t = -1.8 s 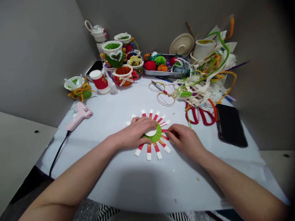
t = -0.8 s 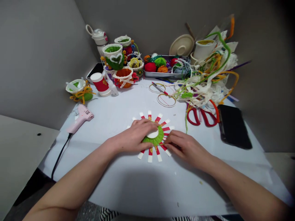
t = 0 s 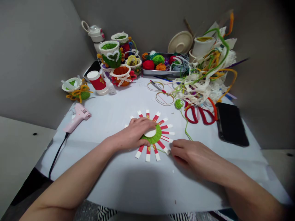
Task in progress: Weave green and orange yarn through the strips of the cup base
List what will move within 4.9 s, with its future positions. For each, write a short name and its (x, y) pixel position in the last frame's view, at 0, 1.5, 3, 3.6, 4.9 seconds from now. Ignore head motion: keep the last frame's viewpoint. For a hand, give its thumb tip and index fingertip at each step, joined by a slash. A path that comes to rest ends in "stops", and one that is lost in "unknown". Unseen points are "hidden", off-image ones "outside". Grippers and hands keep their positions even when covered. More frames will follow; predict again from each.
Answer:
left hand: (151, 143)/(157, 132) (141, 132)/(153, 130) (153, 138)/(158, 129) stops
right hand: (174, 154)/(179, 162) (163, 141)/(160, 143) (164, 133)/(170, 138) (164, 136)/(164, 139) (170, 152)/(172, 160)

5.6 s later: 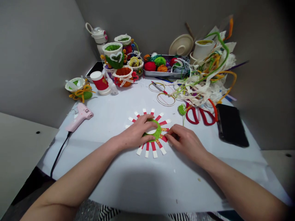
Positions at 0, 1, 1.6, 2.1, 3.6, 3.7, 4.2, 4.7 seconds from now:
left hand: (155, 138)/(159, 129) (155, 142)/(159, 134) (155, 142)/(160, 134) (155, 142)/(159, 134) (156, 140)/(159, 134) (155, 137)/(159, 132) (159, 140)/(157, 125) (149, 135)/(160, 126)
right hand: (167, 134)/(170, 138) (173, 144)/(171, 149) (177, 151)/(180, 156) (180, 147)/(173, 149) (170, 130)/(171, 134) (170, 130)/(171, 134) (170, 131)/(170, 134) (166, 139)/(167, 142)

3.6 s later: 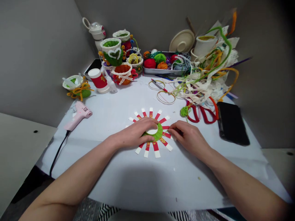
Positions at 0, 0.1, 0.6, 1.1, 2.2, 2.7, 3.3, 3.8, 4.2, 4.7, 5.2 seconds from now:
small bundle of green yarn: (184, 112) (184, 112) (184, 111) (185, 112) (190, 117) stops
left hand: (155, 139)/(159, 132) (155, 136)/(158, 130) (158, 139)/(157, 123) (148, 134)/(160, 124) (154, 140)/(160, 128) (154, 140)/(161, 129) (156, 137)/(157, 123) (147, 133)/(160, 129) (153, 139)/(160, 128) stops
right hand: (169, 128)/(171, 132) (170, 129)/(170, 132) (170, 129)/(169, 132) (166, 137)/(167, 140) (176, 152)/(180, 160) (170, 132)/(172, 137) (168, 130)/(170, 134) (166, 141)/(163, 143) (167, 141)/(164, 143) (172, 151)/(173, 157) (174, 155)/(177, 161)

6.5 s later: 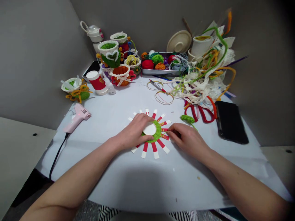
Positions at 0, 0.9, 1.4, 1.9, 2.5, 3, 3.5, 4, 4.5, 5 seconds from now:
left hand: (154, 138)/(156, 124) (150, 139)/(158, 129) (152, 141)/(157, 129) (153, 141)/(157, 130) (149, 133)/(158, 122) (147, 135)/(157, 125) (150, 140)/(158, 125) (151, 140)/(158, 125) (152, 141)/(157, 125) (150, 133)/(159, 125)
right hand: (169, 131)/(170, 136) (172, 147)/(172, 153) (174, 148)/(177, 155) (170, 130)/(171, 134) (167, 135)/(167, 138) (166, 138)/(165, 141) (170, 148)/(171, 154) (173, 141)/(173, 147) (168, 131)/(170, 136) (167, 138)/(165, 142)

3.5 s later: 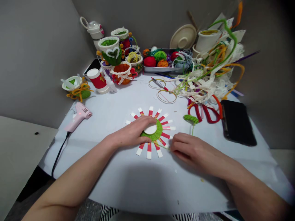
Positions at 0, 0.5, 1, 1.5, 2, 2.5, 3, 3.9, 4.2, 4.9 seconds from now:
small bundle of green yarn: (191, 119) (191, 119) (190, 120) (191, 120) (190, 120) (188, 124) (185, 124) (182, 121) (184, 123) (183, 131)
left hand: (152, 140)/(159, 125) (152, 140)/(160, 125) (153, 141)/(159, 125) (152, 133)/(161, 125) (152, 139)/(160, 127) (152, 140)/(159, 129) (152, 140)/(159, 128) (154, 135)/(157, 120) (149, 135)/(160, 124) (153, 140)/(161, 125)
right hand: (172, 149)/(173, 155) (175, 142)/(175, 147) (171, 131)/(172, 136) (169, 139)/(167, 142) (172, 140)/(167, 143) (175, 153)/(178, 161) (176, 139)/(176, 144) (169, 134)/(170, 137) (166, 142)/(165, 145) (170, 159)/(175, 165)

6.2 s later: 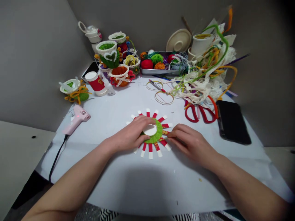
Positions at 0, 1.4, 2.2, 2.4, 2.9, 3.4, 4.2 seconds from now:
small bundle of green yarn: hidden (180, 129) (180, 127) (179, 126) (183, 135) (188, 128) hidden
left hand: (150, 136)/(158, 126) (153, 143)/(158, 129) (148, 135)/(156, 125) (145, 135)/(156, 128) (152, 142)/(155, 129) (152, 142)/(156, 129) (151, 136)/(156, 124)
right hand: (170, 137)/(168, 139) (173, 143)/(176, 148) (170, 136)/(168, 138) (170, 141)/(167, 144) (170, 155)/(172, 162) (169, 140)/(171, 144) (169, 135)/(168, 139)

